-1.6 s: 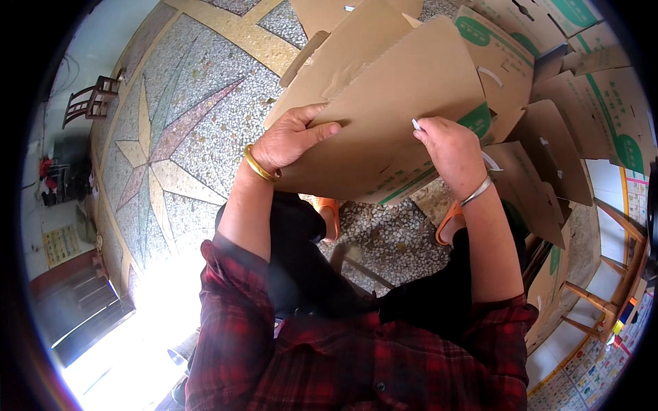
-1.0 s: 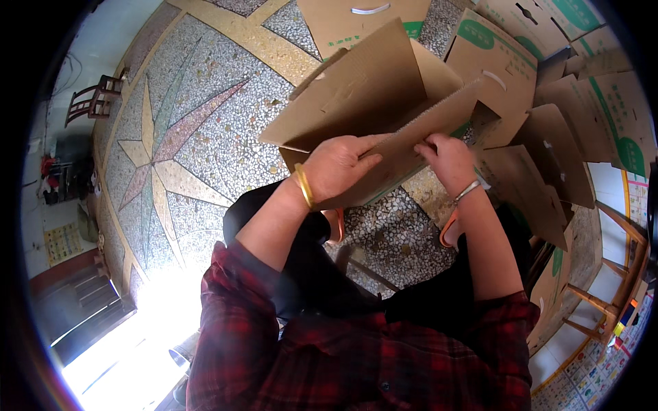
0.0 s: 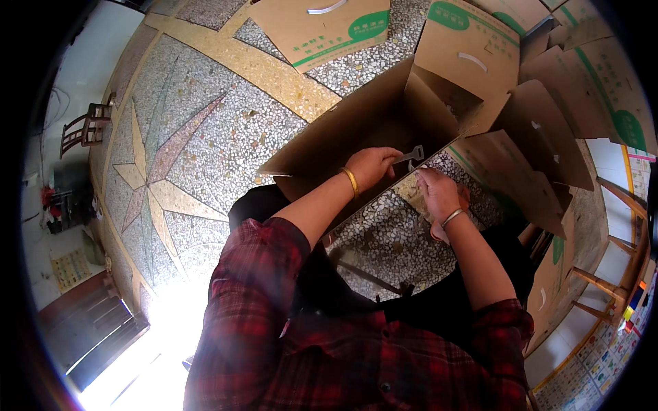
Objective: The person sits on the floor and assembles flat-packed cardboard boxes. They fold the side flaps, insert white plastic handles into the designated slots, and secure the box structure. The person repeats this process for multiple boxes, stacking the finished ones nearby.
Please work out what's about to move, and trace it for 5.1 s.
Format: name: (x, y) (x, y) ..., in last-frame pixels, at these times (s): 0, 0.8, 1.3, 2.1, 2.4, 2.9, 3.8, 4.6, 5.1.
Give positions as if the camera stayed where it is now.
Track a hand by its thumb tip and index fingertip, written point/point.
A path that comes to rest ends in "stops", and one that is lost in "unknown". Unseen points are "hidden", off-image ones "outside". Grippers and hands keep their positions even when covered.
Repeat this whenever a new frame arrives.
brown cardboard box with green print: (370, 139) (379, 159) stops
white plastic handle: (413, 167) (418, 175) (418, 175) (420, 175) (420, 174) (418, 173) (418, 174) (421, 176) (420, 185)
translucent plastic handle backing strip: (408, 156) hidden hidden (420, 173) (420, 171) (415, 168) hidden hidden hidden
left hand: (392, 161)/(398, 156) (408, 184)/(415, 178) (414, 185)/(416, 180) (413, 183)/(416, 179) (408, 180)/(413, 175) (404, 170)/(409, 169) (412, 181)/(409, 178) (416, 178)/(423, 171) (416, 177)/(423, 171)
right hand: (419, 178)/(420, 174) (428, 185)/(426, 179) (429, 188)/(429, 181) (427, 190)/(431, 187) (427, 189)/(430, 185) (427, 188)/(430, 185) (423, 189)/(429, 191) (421, 194)/(426, 196) (420, 189)/(425, 191)

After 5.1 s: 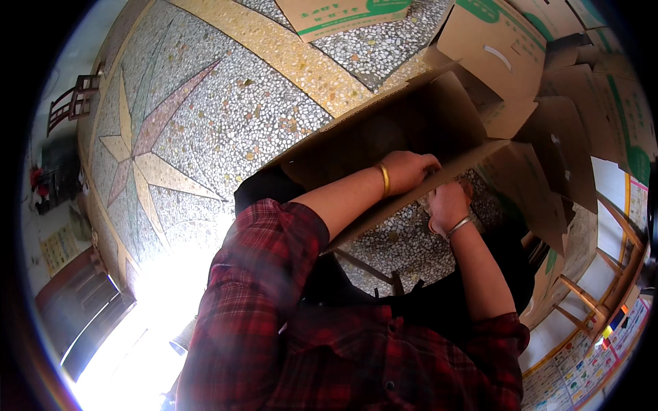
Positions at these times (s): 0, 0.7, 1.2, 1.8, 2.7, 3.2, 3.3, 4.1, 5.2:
brown cardboard box with green print: (389, 149) (389, 139) (388, 139) (363, 122) (348, 106) (353, 112) (352, 112) (366, 123) (377, 135)
white plastic handle: (432, 183) (429, 199) (422, 176) (411, 146) (402, 120) (409, 133) (410, 132) (411, 156) (381, 181)
translucent plastic handle backing strip: hidden (432, 167) (421, 177) hidden hidden hidden hidden hidden (402, 164)
left hand: (429, 175)/(436, 168) (427, 171)/(431, 166) (406, 181)/(410, 175) (374, 161)/(378, 158) (359, 152)/(365, 147) (365, 155)/(370, 154) (363, 155)/(368, 153) (369, 172)/(369, 162) (376, 180)/(374, 175)
right hand: (430, 185)/(434, 188) (428, 207)/(426, 196) (403, 218)/(409, 215) (376, 168)/(385, 166) (368, 148)/(375, 149) (376, 160)/(382, 158) (377, 158)/(382, 156) (385, 181)/(381, 174) (391, 193)/(392, 186)

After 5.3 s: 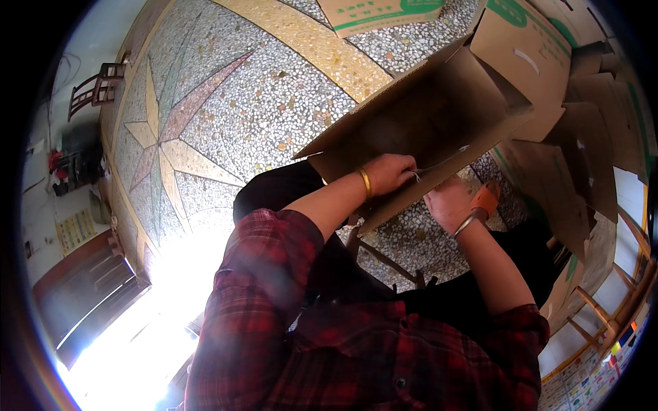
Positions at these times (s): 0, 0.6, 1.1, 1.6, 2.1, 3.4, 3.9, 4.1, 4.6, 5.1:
brown cardboard box with green print: (416, 134) (416, 132) (417, 131) (414, 137) (414, 140) (440, 145) (455, 150) (454, 149) (459, 153) (414, 109)
white plastic handle: (417, 177) (415, 175) hidden hidden hidden hidden (489, 168) (487, 171) (477, 189) (444, 124)
translucent plastic handle backing strip: (440, 162) (439, 161) (441, 161) hidden hidden (466, 169) hidden hidden hidden hidden
left hand: (412, 176)/(411, 171) (411, 176)/(419, 171) (409, 176)/(415, 176) (409, 187)/(414, 185) (408, 188)/(417, 187) (443, 232)/(453, 183) (437, 216)/(460, 182) (441, 221)/(464, 184) (434, 202)/(451, 187) (381, 124)/(376, 104)
right hand: (425, 190)/(425, 183) (424, 189)/(422, 179) (433, 189)/(429, 178) (423, 190)/(426, 185) (421, 193)/(423, 189) (457, 192)/(455, 185) (473, 193)/(471, 187) (481, 190)/(481, 181) (486, 216)/(495, 192) (492, 234)/(495, 222)

